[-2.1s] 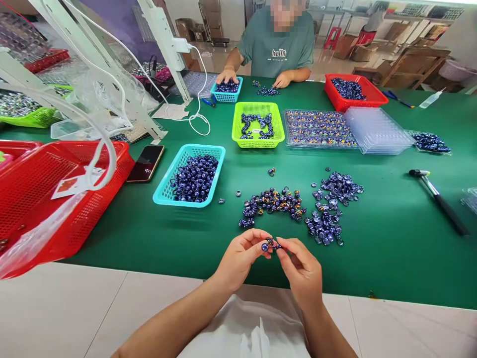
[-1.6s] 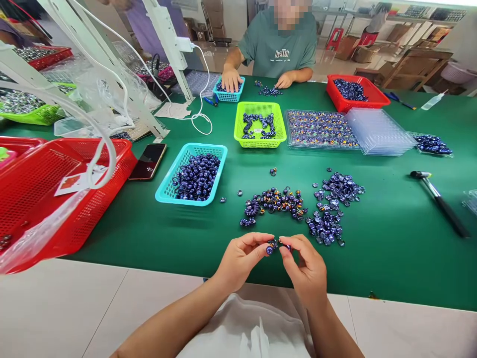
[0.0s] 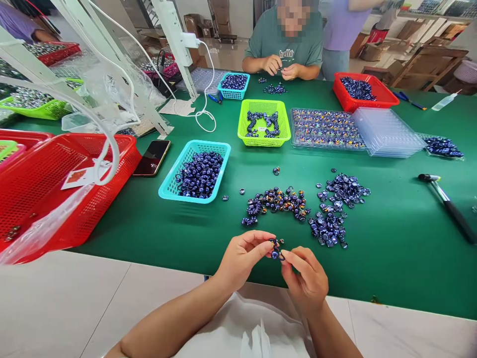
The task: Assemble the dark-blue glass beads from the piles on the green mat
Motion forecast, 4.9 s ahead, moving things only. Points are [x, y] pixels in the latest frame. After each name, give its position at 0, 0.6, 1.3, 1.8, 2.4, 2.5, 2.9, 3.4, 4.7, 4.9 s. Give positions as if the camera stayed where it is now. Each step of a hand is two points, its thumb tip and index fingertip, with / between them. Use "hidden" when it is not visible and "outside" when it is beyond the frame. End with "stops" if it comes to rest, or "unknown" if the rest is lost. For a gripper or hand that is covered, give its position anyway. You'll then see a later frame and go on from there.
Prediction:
left hand: [274, 243]/[275, 240] [274, 246]/[275, 243] [273, 242]/[273, 242] [269, 242]/[271, 242] [272, 244]/[272, 244] [273, 246]/[273, 245] [273, 249]/[275, 247] [268, 252]/[274, 250] [269, 252]/[276, 251] [271, 248]/[273, 246]
right hand: [287, 260]/[281, 253] [281, 264]/[273, 257] [282, 260]/[275, 254] [282, 255]/[277, 252] [280, 260]/[270, 255] [281, 260]/[272, 253] [283, 256]/[273, 250] [282, 258]/[273, 253] [277, 252]/[271, 254] [277, 248]/[271, 249]

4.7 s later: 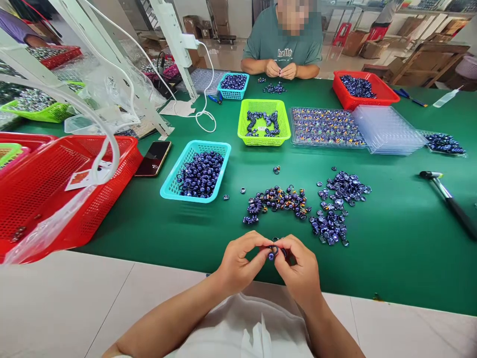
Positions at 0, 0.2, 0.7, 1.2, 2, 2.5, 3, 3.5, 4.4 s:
dark-blue bead cluster with ring: [272, 253] [271, 248] [273, 241] [276, 245] [276, 244] [275, 244] [278, 247] [276, 254] [275, 257]
left hand: [270, 250]/[277, 248] [272, 246]/[274, 244] [274, 237]/[273, 232] [276, 242]/[276, 238] [275, 240]/[277, 237] [277, 243]/[277, 236] [273, 246]/[282, 240] [271, 251]/[280, 249] [279, 246]/[275, 245]
right hand: [279, 249]/[273, 252] [278, 246]/[272, 247] [282, 249]/[281, 243] [286, 251]/[283, 244] [284, 249]/[282, 244] [282, 248]/[279, 242] [281, 245]/[278, 240] [278, 251]/[273, 240] [280, 256]/[273, 242]

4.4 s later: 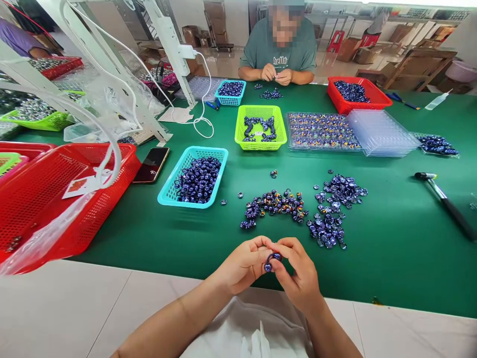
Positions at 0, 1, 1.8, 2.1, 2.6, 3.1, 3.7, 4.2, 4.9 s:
dark-blue bead cluster with ring: hidden [276, 245] [276, 245] [276, 245] [273, 245] [270, 256] [268, 261] [269, 254] [267, 253]
left hand: [274, 250]/[271, 250] [274, 273]/[280, 257] [222, 213]/[218, 215] [204, 181]/[199, 168] [264, 244]/[271, 235] [271, 252]/[275, 248] [269, 255]/[268, 253] [270, 258]/[267, 252] [263, 254]/[268, 254]
right hand: [276, 261]/[269, 247] [271, 268]/[265, 266] [263, 258]/[261, 231] [298, 242]/[293, 231] [279, 245]/[273, 242] [279, 255]/[273, 254] [279, 256]/[270, 254] [267, 259]/[266, 251] [272, 255]/[265, 250]

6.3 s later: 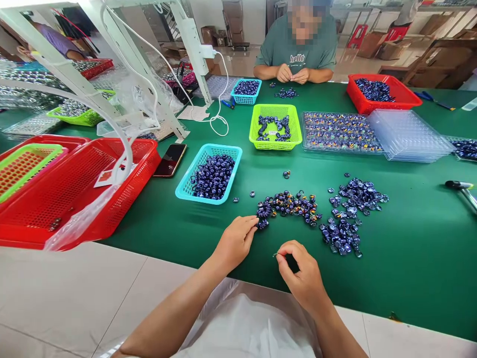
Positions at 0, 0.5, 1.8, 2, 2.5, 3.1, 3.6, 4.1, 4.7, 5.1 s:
dark-blue bead cluster with ring: [261, 224] [276, 245] [279, 248] [281, 249] [278, 250] [274, 249] [272, 254] [277, 250] [280, 252] [275, 256]
left hand: [255, 228]/[262, 222] [279, 249]/[280, 239] [279, 251]/[284, 244] [280, 254]/[288, 246] [277, 255]/[285, 244] [275, 248]/[278, 246] [273, 250]/[275, 248] [282, 251]/[283, 248] [282, 251]/[283, 251] [278, 252]/[280, 253]
right hand: [283, 255]/[280, 259] [290, 259]/[286, 258] [288, 251]/[285, 255] [285, 250]/[284, 253] [282, 250]/[283, 257] [278, 249]/[278, 251] [287, 254]/[284, 251] [285, 258]/[280, 256] [286, 251]/[284, 254] [287, 270]/[272, 268]

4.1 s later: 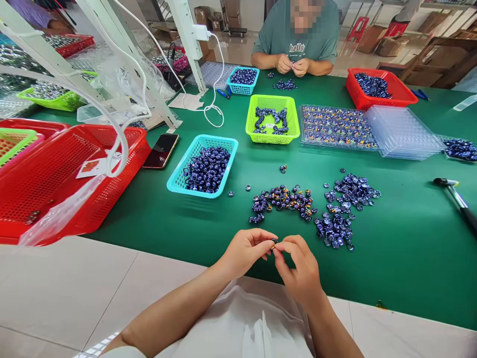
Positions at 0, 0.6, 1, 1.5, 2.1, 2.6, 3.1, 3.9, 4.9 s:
dark-blue bead cluster with ring: [273, 244] [275, 246] [270, 250] [278, 250] [277, 255] [277, 253] [277, 252] [284, 258] [279, 243]
left hand: [277, 245]/[279, 242] [277, 245]/[279, 245] [273, 246]/[275, 247] [277, 248]/[279, 245] [275, 247]/[279, 243] [274, 250]/[280, 245] [274, 248]/[280, 245] [279, 253]/[286, 253] [280, 239]/[281, 236]
right hand: [280, 251]/[275, 250] [281, 245]/[279, 248] [282, 263]/[267, 261] [288, 258]/[278, 249] [286, 258]/[281, 254] [286, 255]/[281, 251] [284, 253]/[280, 249] [295, 251]/[291, 253] [284, 248]/[286, 237]

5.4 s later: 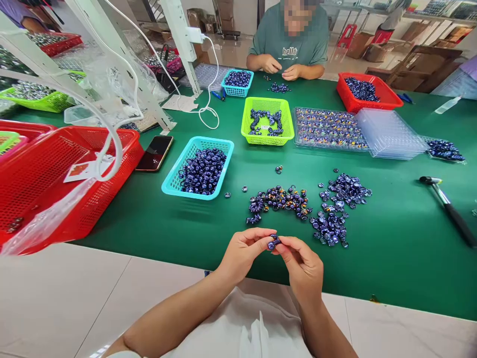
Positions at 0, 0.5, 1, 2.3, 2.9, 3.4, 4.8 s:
dark-blue bead cluster with ring: [274, 243] [273, 244] [278, 246] [273, 252] [277, 250] [272, 254] hidden
left hand: [274, 239]/[276, 234] [274, 242]/[276, 235] [271, 246]/[281, 238] [274, 248]/[276, 246] [273, 246]/[269, 235] [279, 263]/[284, 249] [255, 226]/[262, 217]
right hand: [280, 248]/[278, 241] [279, 250]/[276, 244] [281, 247]/[279, 240] [277, 251]/[270, 245] [279, 252]/[271, 244] [275, 259]/[268, 255] [292, 225]/[287, 226]

